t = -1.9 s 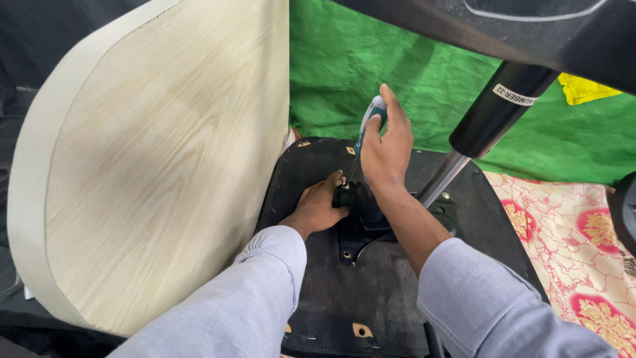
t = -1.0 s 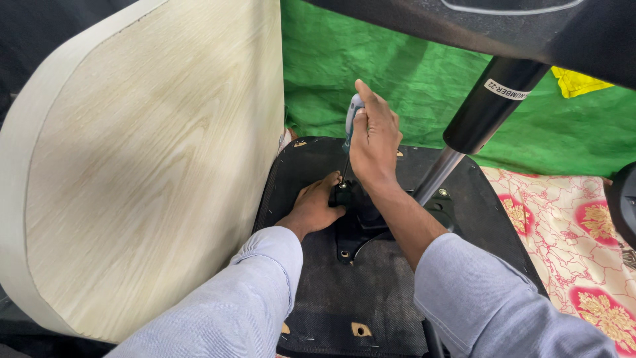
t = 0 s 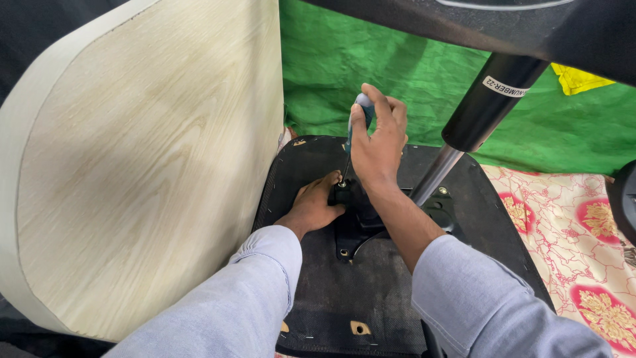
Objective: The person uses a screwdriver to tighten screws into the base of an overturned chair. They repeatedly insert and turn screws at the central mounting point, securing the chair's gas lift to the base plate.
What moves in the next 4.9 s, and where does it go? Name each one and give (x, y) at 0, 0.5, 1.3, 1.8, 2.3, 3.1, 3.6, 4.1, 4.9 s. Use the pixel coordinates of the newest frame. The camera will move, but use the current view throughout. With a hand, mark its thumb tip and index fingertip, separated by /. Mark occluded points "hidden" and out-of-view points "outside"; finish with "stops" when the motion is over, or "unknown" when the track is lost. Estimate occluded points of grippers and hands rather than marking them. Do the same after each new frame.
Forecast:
teal and grey screwdriver: (357, 123) (351, 127) (352, 124) (350, 127) (354, 125) (362, 124) (365, 123) (368, 128) (370, 132)
right hand: (357, 110)/(364, 88) (350, 111)/(359, 90) (358, 109)/(360, 87) (349, 111)/(352, 91) (346, 113)/(361, 95) (368, 100)/(373, 80) (367, 107)/(368, 72) (372, 112)/(377, 79) (375, 120)/(380, 85)

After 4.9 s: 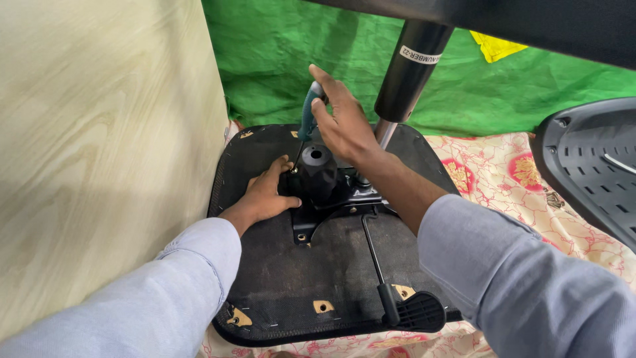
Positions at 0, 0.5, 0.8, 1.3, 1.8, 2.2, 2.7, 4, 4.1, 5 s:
left hand: (299, 204)/(285, 155) (303, 195)/(287, 159) (303, 191)/(286, 165) (302, 188)/(284, 161) (293, 189)/(285, 165) (317, 129)/(297, 109) (317, 140)/(300, 111) (316, 122)/(298, 93) (312, 123)/(292, 83) (307, 130)/(300, 81)
right hand: (312, 101)/(312, 66) (313, 103)/(313, 74) (305, 108)/(302, 78) (299, 103)/(307, 93) (295, 98)/(297, 79) (292, 103)/(303, 88) (294, 104)/(305, 98) (300, 95)/(297, 70) (301, 97)/(294, 63) (302, 103)/(301, 73)

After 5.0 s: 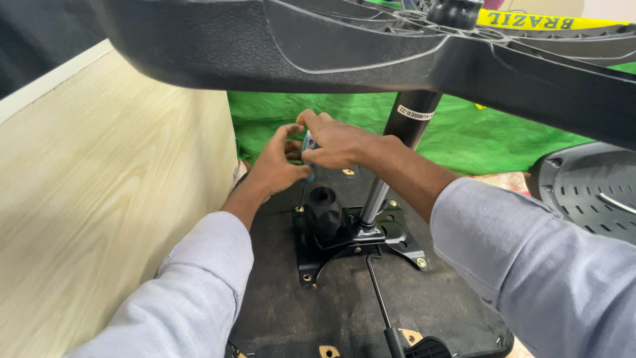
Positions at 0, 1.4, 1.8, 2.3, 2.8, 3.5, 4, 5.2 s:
teal and grey screwdriver: (309, 155) (301, 160) (309, 157) (300, 133) (298, 162) (298, 170) (302, 171) (302, 174)
left hand: (310, 174)/(303, 130) (297, 210)/(293, 206) (296, 211)/(296, 207) (293, 213)/(297, 200) (298, 212)/(295, 208) (299, 211)/(295, 210) (300, 211)/(294, 211) (299, 210)/(297, 205)
right hand: (306, 151)/(304, 123) (293, 145)/(312, 145) (305, 137)/(321, 142) (315, 135)/(321, 140) (311, 161)/(320, 155) (309, 164)/(318, 157) stops

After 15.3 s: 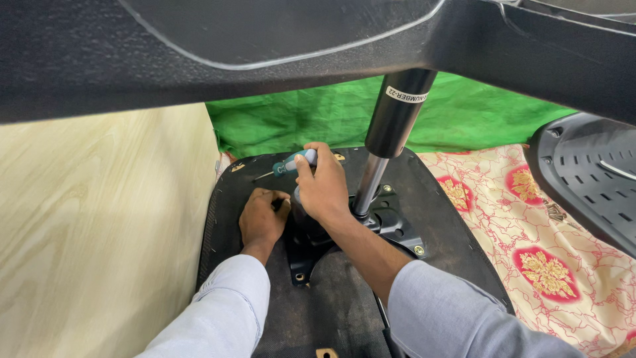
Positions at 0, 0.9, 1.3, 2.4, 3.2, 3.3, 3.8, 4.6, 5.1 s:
right hand: (297, 157)/(305, 148) (299, 157)/(306, 148) (299, 158)/(306, 149) (300, 158)/(307, 147) (294, 164)/(304, 150) (290, 169)/(302, 153) stops

